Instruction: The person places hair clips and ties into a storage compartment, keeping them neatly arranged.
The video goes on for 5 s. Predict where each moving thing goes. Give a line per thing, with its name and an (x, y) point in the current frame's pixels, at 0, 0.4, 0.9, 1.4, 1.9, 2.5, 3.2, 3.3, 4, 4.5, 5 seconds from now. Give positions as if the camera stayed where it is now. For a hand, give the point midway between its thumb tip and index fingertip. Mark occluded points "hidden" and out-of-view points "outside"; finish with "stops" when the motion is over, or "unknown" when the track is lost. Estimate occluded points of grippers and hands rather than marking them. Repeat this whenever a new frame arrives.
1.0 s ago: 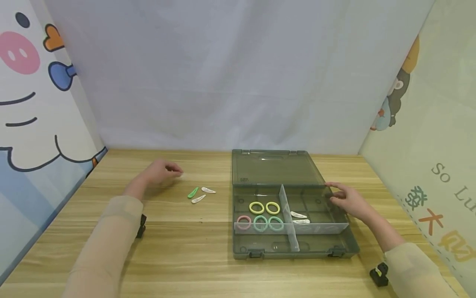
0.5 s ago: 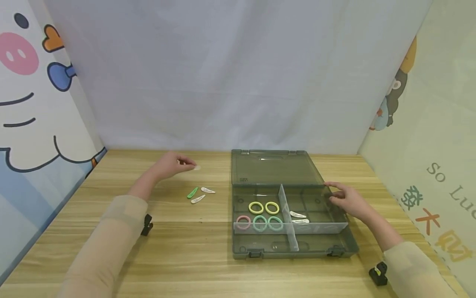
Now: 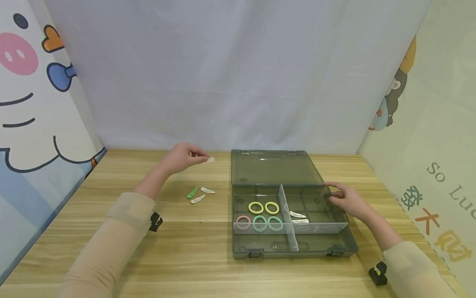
white hair clip: (209, 160) (221, 155) (239, 149) (264, 149) (288, 154) (306, 171) (305, 196) (304, 198) (298, 202) (296, 207) (296, 207)
left hand: (207, 159) (219, 154) (235, 149) (257, 149) (281, 154) (300, 168) (299, 192) (299, 193) (293, 198) (291, 201) (291, 202)

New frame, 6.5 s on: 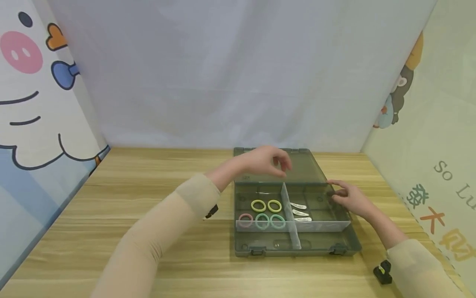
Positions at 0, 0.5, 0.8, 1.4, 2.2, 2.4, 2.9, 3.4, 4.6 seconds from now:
left hand: (282, 173) (263, 168) (248, 168) (220, 175) (199, 191) (199, 193) stops

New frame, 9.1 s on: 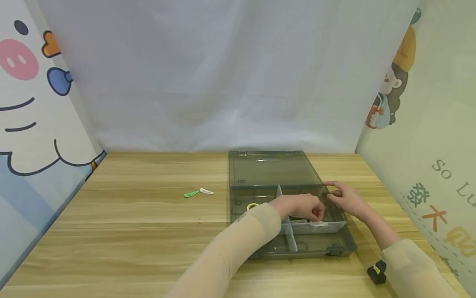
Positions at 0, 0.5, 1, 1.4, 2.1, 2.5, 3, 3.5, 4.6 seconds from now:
left hand: (311, 217) (315, 219) (318, 212) (312, 204) (291, 199) (264, 194) (235, 188) (211, 186) (195, 196)

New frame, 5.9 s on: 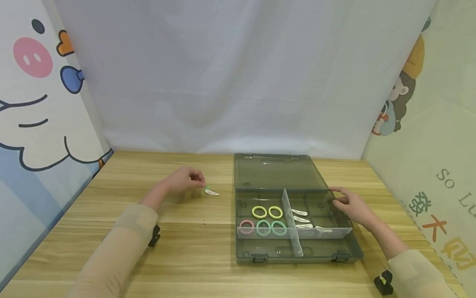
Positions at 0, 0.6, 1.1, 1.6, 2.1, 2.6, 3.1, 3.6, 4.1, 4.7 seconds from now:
green hair clip: (207, 186) (221, 177) (237, 171) (256, 165) (279, 161) (300, 164) (316, 176) (324, 184) (325, 198) (326, 214)
left hand: (204, 183) (218, 176) (232, 170) (250, 164) (271, 161) (291, 163) (307, 173) (315, 181) (317, 195) (319, 209)

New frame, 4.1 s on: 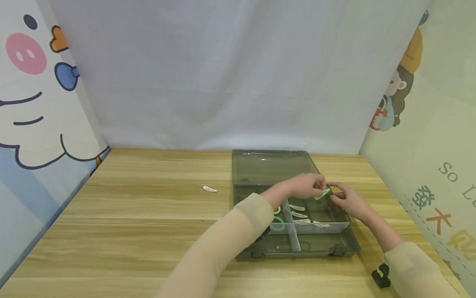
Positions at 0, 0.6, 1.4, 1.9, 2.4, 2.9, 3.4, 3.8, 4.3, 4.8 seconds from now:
green hair clip: (322, 194) (323, 209) (322, 217) stops
left hand: (315, 190) (316, 205) (313, 213) (316, 210) (317, 201) (311, 194) (299, 190) (282, 185) (254, 177) (232, 172)

